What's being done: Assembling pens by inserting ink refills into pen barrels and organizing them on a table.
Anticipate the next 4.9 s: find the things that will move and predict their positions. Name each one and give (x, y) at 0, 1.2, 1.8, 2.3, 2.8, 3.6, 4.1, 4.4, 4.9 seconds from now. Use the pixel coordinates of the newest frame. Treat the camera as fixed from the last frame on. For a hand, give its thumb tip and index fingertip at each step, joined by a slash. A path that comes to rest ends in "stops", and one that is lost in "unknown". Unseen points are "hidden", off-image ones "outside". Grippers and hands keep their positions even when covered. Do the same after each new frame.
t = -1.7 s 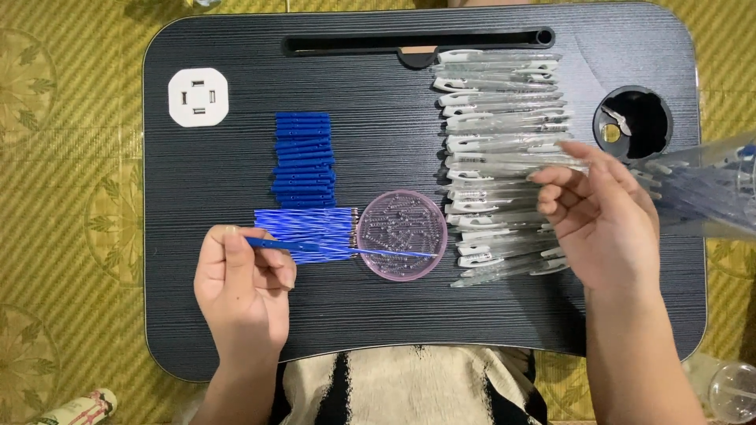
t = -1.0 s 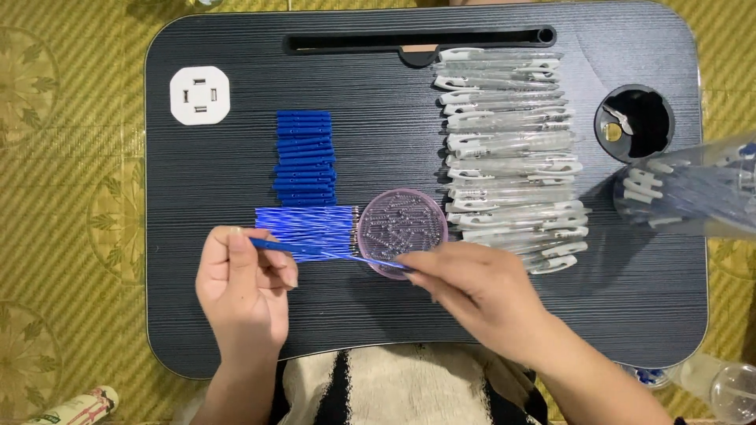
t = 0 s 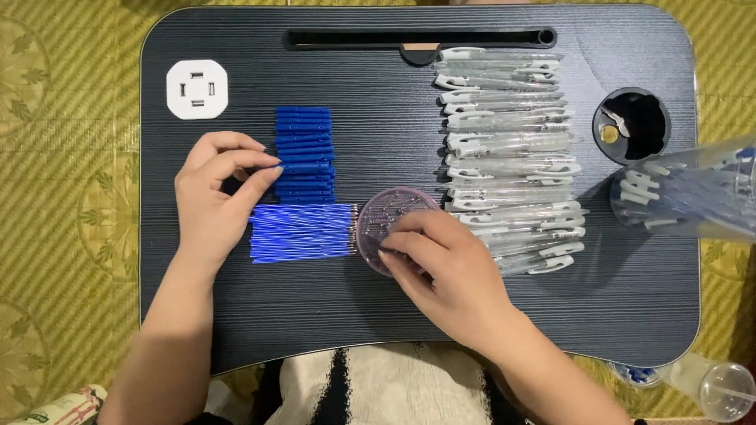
clear pen barrel with white clip: hidden hidden hidden (561, 338) (482, 291) (559, 267) (517, 280) (587, 238) hidden
blue pen plunger: hidden hidden hidden (425, 326) (406, 299) (342, 245) (295, 231) stops
blue ink refill: hidden hidden hidden (588, 341) (487, 291) (429, 253) (383, 230) stops
left hand: (277, 174)/(275, 164) (241, 112)/(254, 111) (221, 120)/(236, 111) (389, 312)/(403, 285) (392, 308)/(394, 291) (307, 240)/(313, 238) (251, 228)/(261, 230) stops

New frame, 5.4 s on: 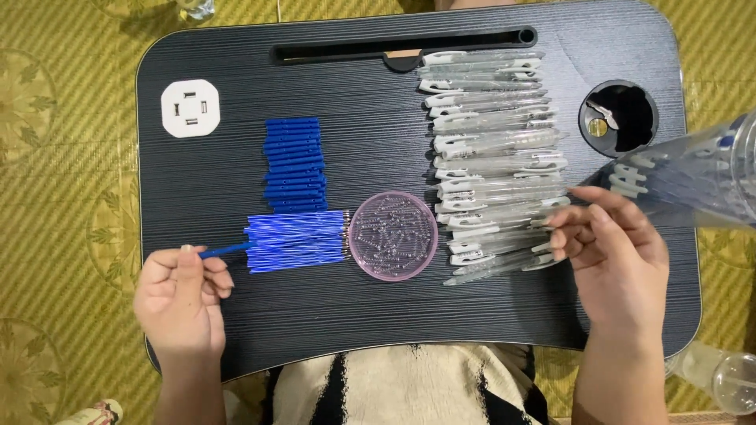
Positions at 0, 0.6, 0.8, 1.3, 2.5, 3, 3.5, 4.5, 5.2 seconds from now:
blue pen plunger: (228, 249) (210, 249) (186, 238) (295, 173) hidden hidden hidden hidden hidden
clear pen barrel with white clip: hidden hidden hidden hidden hidden hidden hidden (416, 310) (521, 267)
blue pen plunger: hidden hidden hidden hidden hidden hidden hidden (324, 297) (290, 251)
blue ink refill: hidden hidden hidden hidden hidden hidden hidden (434, 312) (385, 257)
left hand: (189, 254)/(195, 254) (171, 250)/(168, 241) (147, 242)/(143, 235) (264, 181)/(261, 171) (255, 148)/(255, 141) (231, 134)/(246, 132) (324, 256)/(331, 241) (311, 298)/(343, 286) (244, 248)/(251, 248)
right hand: (597, 216)/(582, 193) (596, 217)/(582, 198) (595, 217)/(580, 200) (595, 224)/(581, 205) (746, 284)/(704, 238) unknown

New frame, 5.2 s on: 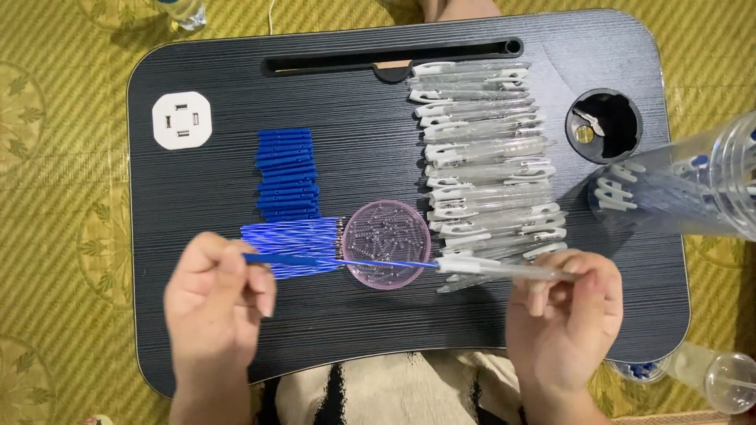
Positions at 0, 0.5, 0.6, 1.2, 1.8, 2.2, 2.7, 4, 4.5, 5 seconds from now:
clear pen barrel with white clip: (510, 270) (495, 265) (562, 235) (486, 142) hidden hidden hidden hidden hidden hidden
blue pen plunger: (281, 260) (228, 250) (226, 248) (222, 247) (219, 242) (227, 249) (195, 249) (279, 153) hidden hidden
blue ink refill: (376, 263) (326, 240) (328, 239) (324, 237) (304, 226) (296, 241) hidden hidden hidden hidden
left hand: (234, 258)/(241, 258) (178, 252)/(185, 254) (178, 253)/(180, 256) (172, 250)/(176, 252) (171, 246)/(173, 252) (191, 253)/(192, 256) (166, 263)/(154, 254) (247, 164)/(246, 153) (255, 160)/(256, 151) (295, 233)/(293, 207)
right hand: (590, 274)/(572, 274) (535, 276)/(529, 267) (584, 224)/(570, 226) (541, 155)/(540, 139) (521, 167)/(513, 151) (529, 181)/(525, 164) (534, 183)/(533, 167) unknown

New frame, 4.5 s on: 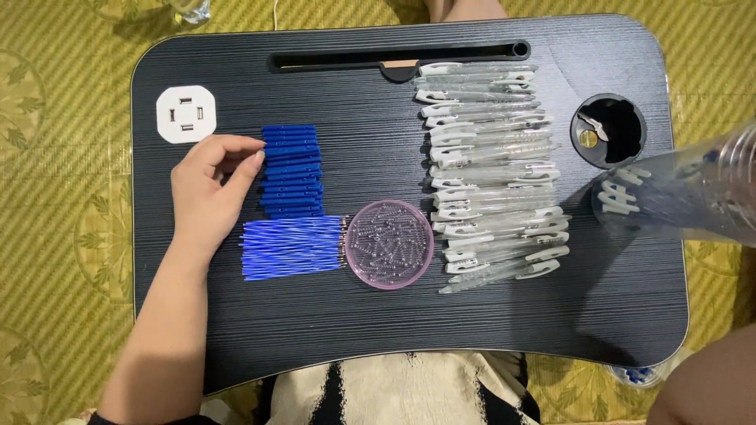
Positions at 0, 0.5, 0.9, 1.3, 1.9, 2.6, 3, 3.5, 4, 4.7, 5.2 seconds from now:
clear pen barrel with white clip: hidden (693, 343) (462, 327) (457, 316) (508, 276) (511, 275) (501, 277) (481, 293) (560, 225) (527, 211) (527, 211)
blue pen plunger: hidden hidden (383, 311) (383, 315) (238, 262) (290, 163) hidden hidden hidden hidden hidden
blue ink refill: hidden hidden (471, 330) (459, 314) (392, 273) (397, 269) (386, 265) (318, 253) hidden hidden hidden
left hand: (261, 156)/(262, 146) (300, 231)/(299, 204) (377, 314)/(378, 301) (370, 319)/(372, 312) (195, 256)/(207, 254) (275, 174)/(269, 166) (299, 231)/(309, 215) (297, 265)/(303, 253) (273, 247)/(276, 232) (259, 238)/(260, 220) (247, 233)/(256, 223)

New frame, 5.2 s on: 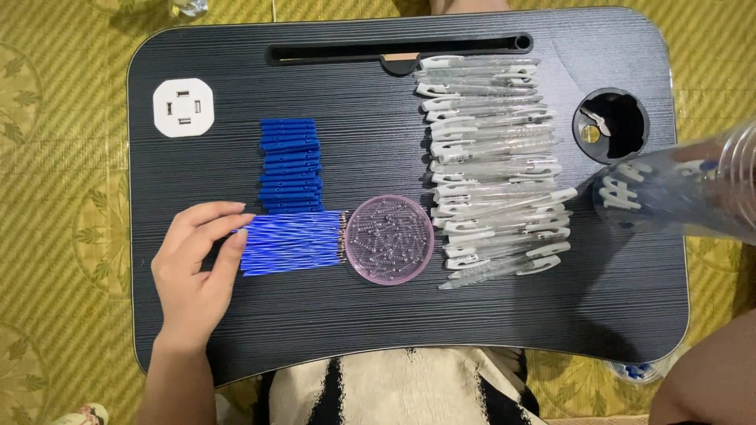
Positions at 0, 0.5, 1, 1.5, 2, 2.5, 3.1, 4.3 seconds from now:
clear pen barrel with white clip: hidden hidden (416, 384) (444, 302) (484, 323) (482, 278) (540, 183) hidden
blue pen plunger: hidden hidden (396, 358) (395, 333) (297, 273) (227, 243) (225, 244) (211, 240)
blue ink refill: hidden hidden hidden (448, 299) (368, 296) (316, 247) (314, 247) (289, 235)
left hand: (243, 229)/(251, 218) (272, 253)/(276, 235) (398, 364)/(409, 351) (393, 342)/(387, 333) (264, 257)/(282, 266) (179, 240)/(191, 238) (174, 242)/(186, 239) (171, 241)/(175, 239)

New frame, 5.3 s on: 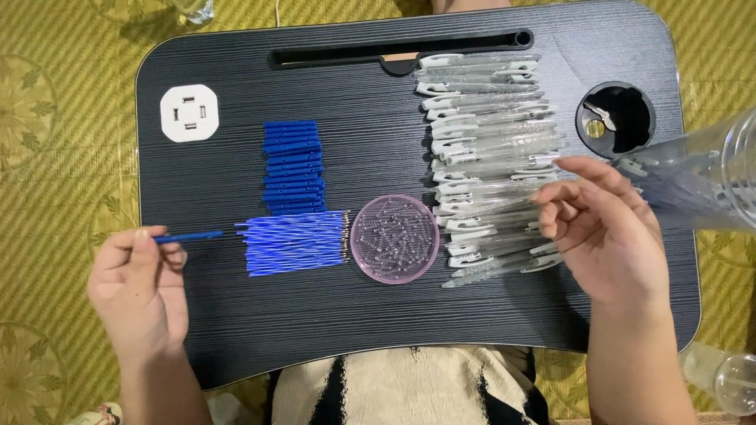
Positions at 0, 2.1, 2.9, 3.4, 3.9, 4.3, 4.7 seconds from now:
clear pen barrel with white clip: hidden hidden (718, 273) (496, 305) (467, 318) (541, 266) (536, 263)
blue pen plunger: hidden hidden (643, 250) (409, 328) (372, 291) (275, 254) (285, 188)
blue ink refill: hidden hidden hidden (505, 301) (473, 320) (417, 259) (413, 255)
left hand: (147, 241)/(149, 232) (150, 177)/(179, 148) (233, 256)/(239, 221) (406, 340)/(401, 323) (343, 277)/(358, 279) (235, 253)/(241, 253) (258, 211)/(253, 194)

